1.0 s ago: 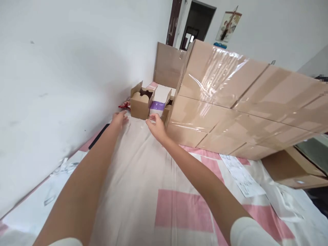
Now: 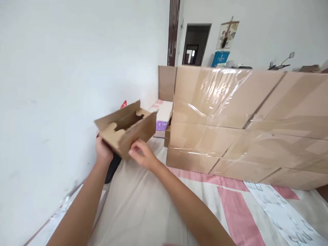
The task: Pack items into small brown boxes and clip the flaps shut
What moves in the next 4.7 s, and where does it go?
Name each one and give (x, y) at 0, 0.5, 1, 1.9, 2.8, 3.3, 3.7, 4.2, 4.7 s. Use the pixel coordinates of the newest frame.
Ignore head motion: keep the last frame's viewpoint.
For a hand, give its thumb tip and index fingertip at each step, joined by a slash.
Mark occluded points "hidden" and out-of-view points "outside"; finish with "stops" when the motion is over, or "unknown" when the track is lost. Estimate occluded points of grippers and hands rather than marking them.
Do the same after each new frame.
long brown cardboard box with black print: (127, 130) outside outside outside outside hidden hidden hidden hidden
red snack packet: (124, 105) (157, 150) (223, 240) outside outside hidden outside outside outside
right hand: (125, 153)/(130, 152) outside unknown

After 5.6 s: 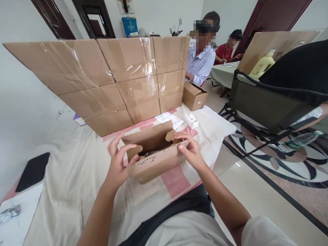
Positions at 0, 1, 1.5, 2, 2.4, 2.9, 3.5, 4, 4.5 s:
long brown cardboard box with black print: (153, 152) (158, 151) (159, 150) (159, 150) (159, 149) (159, 149) (159, 150) (165, 146) (165, 146)
strip of clear tape: hidden hidden hidden hidden hidden hidden (194, 126) (189, 146) (167, 167)
left hand: (137, 154)/(135, 147) (151, 167)/(152, 151) (151, 166)/(153, 151) (150, 167)/(152, 151) (151, 166)/(153, 151) (151, 166)/(153, 151) (151, 166)/(153, 151) (160, 159)/(163, 154) (163, 167)/(167, 169)
right hand: (178, 145)/(175, 140) (192, 118)/(191, 118) (191, 119)/(193, 119) unknown

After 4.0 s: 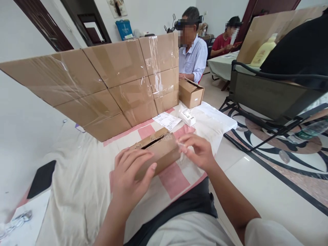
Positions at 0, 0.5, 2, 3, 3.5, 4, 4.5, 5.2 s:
long brown cardboard box with black print: (154, 150) (154, 150) (149, 156) stops
strip of clear tape: (179, 148) (157, 171) (129, 161) (125, 166) (127, 161) (129, 159) (127, 156) (119, 162)
left hand: (151, 163)/(153, 157) (154, 171)/(157, 173) (129, 160)/(126, 165) (119, 160)/(118, 166) (125, 157)/(119, 156) (128, 159)/(119, 147) (128, 152)/(125, 145) (112, 157)/(110, 155)
right hand: (181, 149)/(182, 153) (161, 179)/(159, 182) (146, 152)/(144, 144) (146, 150)/(143, 142) (146, 151)/(143, 142) (146, 150)/(144, 142) (145, 151)/(143, 143) (172, 126)/(169, 127)

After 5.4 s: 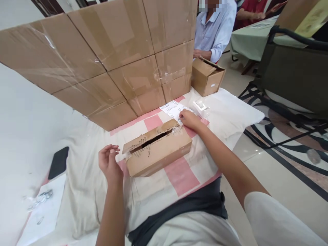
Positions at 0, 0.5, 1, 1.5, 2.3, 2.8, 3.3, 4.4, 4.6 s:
long brown cardboard box with black print: (157, 148) (158, 146) (157, 147) (154, 152) (150, 152) (150, 149) stops
strip of clear tape: (123, 156) (130, 153) (128, 152) hidden hidden hidden hidden hidden hidden
left hand: (114, 150)/(112, 148) (127, 156)/(127, 156) (125, 153)/(125, 158) (124, 150)/(121, 150) (124, 149)/(121, 151) (126, 152)/(125, 153) (128, 151)/(128, 160) (133, 145)/(129, 138) (135, 146)/(130, 138)
right hand: (182, 118)/(179, 119) (176, 119)/(173, 120) (168, 138)/(167, 139) (170, 138)/(170, 139) (163, 140)/(167, 137) (164, 137)/(166, 137) (163, 138)/(166, 138) (164, 136)/(159, 125) (163, 136)/(160, 127)

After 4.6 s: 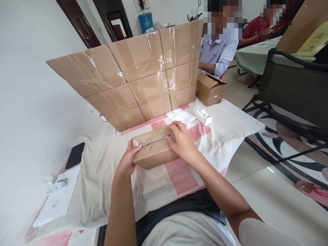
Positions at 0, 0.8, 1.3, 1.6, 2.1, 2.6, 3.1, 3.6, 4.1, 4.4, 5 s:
small white label sticker: hidden hidden hidden hidden hidden hidden (188, 121) (182, 137) (178, 144) (177, 144) (179, 142)
left hand: (143, 143)/(140, 138) (137, 146)/(133, 140) (138, 134)/(126, 125) (180, 119)/(180, 116) (183, 113)/(180, 111) (183, 113)/(180, 111) (180, 110)/(176, 112) (158, 138)/(154, 135) stops
right hand: (168, 136)/(166, 129) (187, 123)/(183, 124) (185, 121)/(182, 115) (184, 120)/(184, 112) (189, 118)/(190, 111) (192, 117)/(193, 110) (187, 121)/(187, 116) (183, 137)/(181, 131) (178, 144)/(176, 137) (177, 144)/(175, 137) (179, 142)/(178, 136)

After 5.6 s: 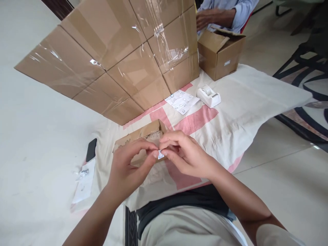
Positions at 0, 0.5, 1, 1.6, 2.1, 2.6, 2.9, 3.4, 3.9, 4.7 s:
small white label sticker: (160, 154) (149, 159) (148, 161) (150, 160) (151, 162) (148, 160) (151, 159) (150, 158) (151, 162) (158, 163)
left hand: (156, 151)/(157, 154) (144, 167)/(146, 169) (144, 170)/(147, 170) (148, 166)/(147, 168) (147, 169)/(146, 171) (148, 166)/(145, 171) (149, 167)/(146, 169) (150, 165)/(147, 171) (151, 168)/(149, 174) (143, 166)/(143, 170)
right hand: (166, 151)/(159, 145) (148, 160)/(154, 169) (143, 167)/(151, 169) (149, 166)/(153, 168) (151, 168)/(156, 172) (153, 164)/(156, 172) (154, 163)/(156, 170) (153, 164)/(155, 173) (155, 167)/(156, 176) (158, 160)/(162, 164)

